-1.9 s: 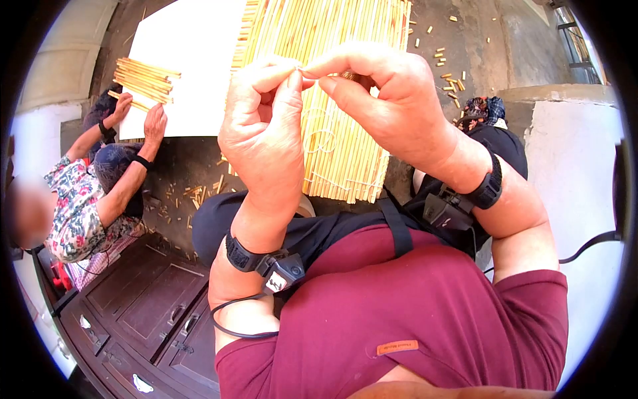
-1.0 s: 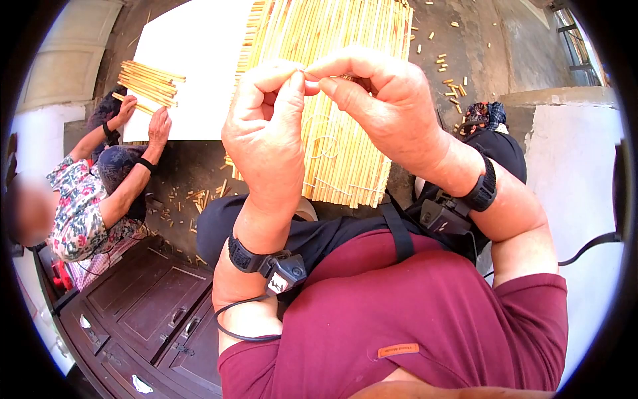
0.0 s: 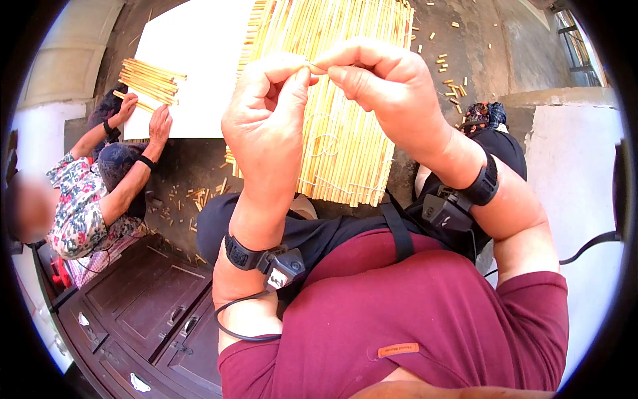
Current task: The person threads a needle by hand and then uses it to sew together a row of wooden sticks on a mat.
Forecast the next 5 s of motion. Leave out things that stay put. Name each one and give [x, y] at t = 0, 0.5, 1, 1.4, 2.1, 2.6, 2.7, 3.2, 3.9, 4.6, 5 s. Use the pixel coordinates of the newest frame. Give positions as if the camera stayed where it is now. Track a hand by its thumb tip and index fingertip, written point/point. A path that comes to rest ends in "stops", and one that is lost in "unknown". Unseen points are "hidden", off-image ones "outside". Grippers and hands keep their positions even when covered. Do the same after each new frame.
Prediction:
thin metal sewing needle: [312, 64] [326, 40] [344, 31] [313, 71] [321, 67] [323, 70] [323, 70] [323, 82] [326, 82] [324, 90] [320, 95]
white thread: [325, 136] [327, 134] [330, 137] [329, 136] [326, 135] [330, 135] [330, 134] [332, 139] [330, 144] [330, 149] [329, 155]
left hand: [304, 73]/[304, 66] [311, 75]/[313, 72] [307, 81]/[315, 79] [311, 89]/[318, 82] [312, 90]/[314, 85] [315, 95]/[314, 85] [316, 96]/[314, 86] [319, 100]/[319, 93] [318, 99]/[322, 94] [302, 94]/[309, 89] [302, 96]/[312, 91]
right hand: [333, 69]/[321, 71] [342, 53]/[328, 56] [347, 54]/[346, 56] [326, 79]/[321, 77] [328, 80]/[329, 80] [334, 81]/[336, 76] [334, 80]/[337, 75] [333, 89]/[336, 85] [330, 93]/[329, 93] [334, 96]/[332, 90] [340, 98]/[334, 91]

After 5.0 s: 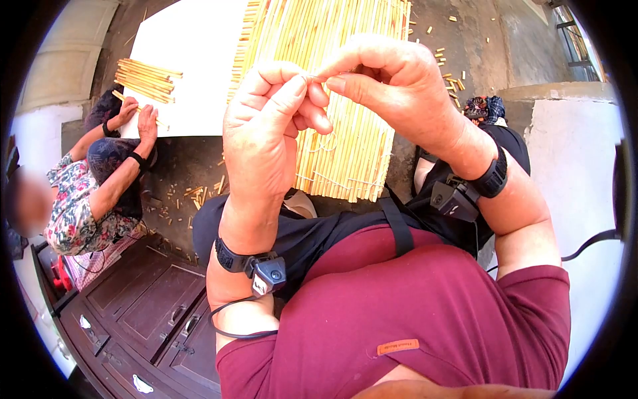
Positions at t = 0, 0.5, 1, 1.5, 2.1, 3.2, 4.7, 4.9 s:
thin metal sewing needle: [313, 77] [314, 78] [319, 78] [331, 47] [356, 96] [329, 75] [319, 86] [319, 89]
white thread: [324, 139] [323, 137] [325, 139] [322, 130] [348, 150] [333, 132] [330, 138] [329, 139]
left hand: [294, 76]/[305, 72] [296, 77]/[306, 71] [303, 76]/[311, 71] [290, 84]/[289, 84] [353, 98]/[355, 96] [316, 74]/[324, 67] [304, 84]/[318, 79] [303, 85]/[317, 81]
right hand: [335, 79]/[328, 72] [336, 79]/[329, 73] [335, 78]/[334, 73] [341, 57]/[338, 52] [368, 108]/[360, 108] [356, 80]/[347, 72] [346, 89]/[338, 79] [344, 90]/[339, 82]

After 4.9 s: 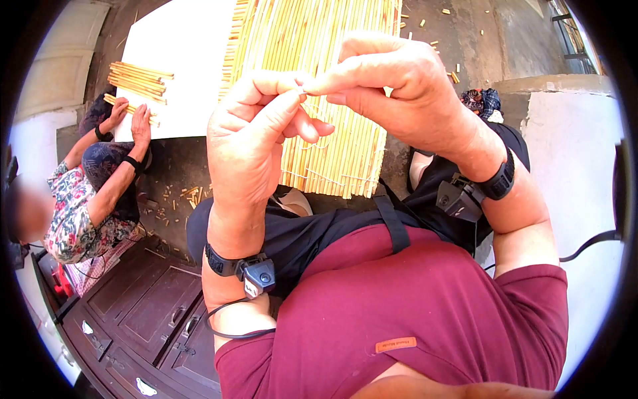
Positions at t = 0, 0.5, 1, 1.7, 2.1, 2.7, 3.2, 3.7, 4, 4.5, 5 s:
thin metal sewing needle: [303, 92] [304, 88] hidden hidden hidden hidden [323, 83] [296, 74] [293, 72] hidden hidden
white thread: [315, 143] [315, 146] [322, 155] [332, 155] [332, 159] [332, 160] [327, 140] [318, 130] [315, 128] [319, 127] [320, 127]
left hand: [287, 88]/[301, 83] [286, 86]/[305, 80] [289, 90]/[311, 90] [311, 99]/[329, 98] [316, 102]/[330, 105] [320, 104]/[332, 105] [301, 86]/[309, 81] [279, 74]/[283, 63] [284, 75]/[284, 65] [295, 76]/[290, 64] [295, 76]/[292, 66]
right hand: [329, 91]/[323, 83] [329, 86]/[316, 76] [340, 93]/[330, 87] [359, 104]/[352, 97] [356, 108]/[352, 103] [357, 105]/[350, 101] [346, 84]/[341, 77] [324, 80]/[310, 68] [319, 75]/[309, 64] [329, 74]/[313, 64] [333, 72]/[317, 66]

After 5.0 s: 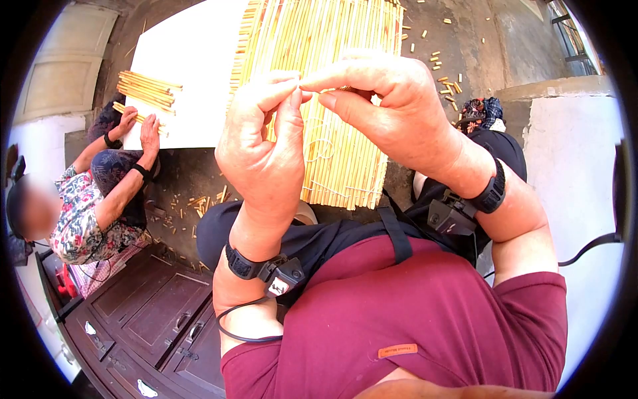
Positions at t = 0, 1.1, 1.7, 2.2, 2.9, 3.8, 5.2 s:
thin metal sewing needle: hidden hidden hidden hidden [289, 62] [279, 40] [285, 65]
white thread: [320, 141] [324, 140] [316, 134] [315, 129] [303, 116] [304, 87] [309, 111]
left hand: [296, 93]/[293, 84] [292, 83]/[290, 78] [277, 71]/[274, 69] [273, 71]/[269, 67] [242, 66]/[240, 46] [265, 42]/[263, 34] [270, 67]/[275, 59]
right hand: [331, 89]/[316, 84] [323, 79]/[314, 73] [308, 70]/[310, 71] [303, 67]/[300, 64] [294, 51]/[283, 49] [299, 32]/[292, 29] [311, 61]/[304, 64]

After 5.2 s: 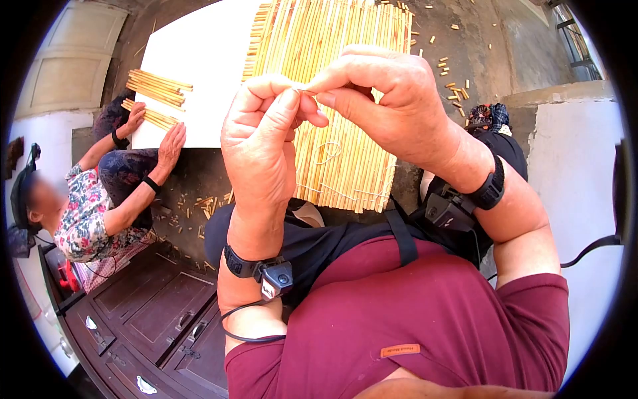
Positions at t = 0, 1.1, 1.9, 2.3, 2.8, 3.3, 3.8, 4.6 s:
thin metal sewing needle: [304, 91] [299, 84] [286, 95] [294, 106] [301, 98] [304, 74] [310, 81] [335, 92]
white thread: [328, 141] [324, 145] [319, 160] [324, 169] [325, 164] [309, 137] [297, 136] [311, 166]
left hand: [288, 91]/[293, 81] [284, 87]/[288, 79] [275, 103]/[280, 98] [284, 115]/[288, 110] [292, 106]/[294, 101] [298, 84]/[295, 77] [302, 76]/[300, 76] [317, 98]/[310, 96]
right hand: [333, 87]/[325, 91] [321, 82]/[318, 84] [311, 95]/[312, 96] [318, 106]/[319, 107] [318, 91]/[318, 89] [324, 70]/[320, 67] [327, 78]/[326, 81] [346, 86]/[346, 90]

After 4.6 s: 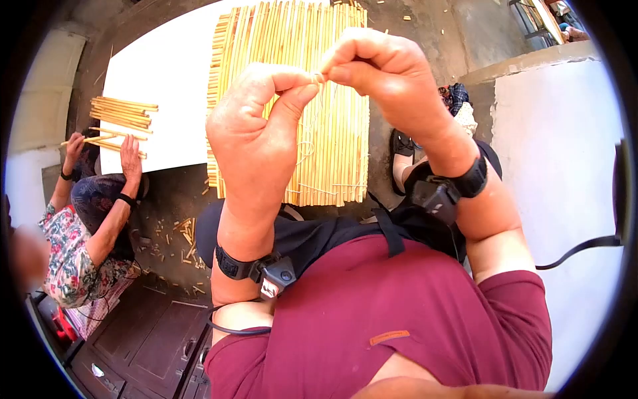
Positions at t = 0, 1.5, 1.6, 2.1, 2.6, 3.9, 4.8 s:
thin metal sewing needle: [320, 77] [322, 58] [323, 57] [332, 58] [334, 50] hidden [322, 85]
white thread: [306, 142] [328, 132] [329, 131] [335, 134] [344, 144] [343, 153] [327, 149]
left hand: [306, 83]/[299, 82] [311, 54]/[310, 48] [313, 57]/[316, 54] [319, 60]/[321, 61] [311, 58]/[319, 41] [279, 67]/[313, 57] [302, 93]/[306, 85]
right hand: [328, 71]/[328, 74] [342, 59]/[343, 54] [343, 56]/[344, 49] [351, 58]/[354, 56] [357, 52]/[354, 48] [326, 96]/[309, 93] [336, 84]/[337, 79]

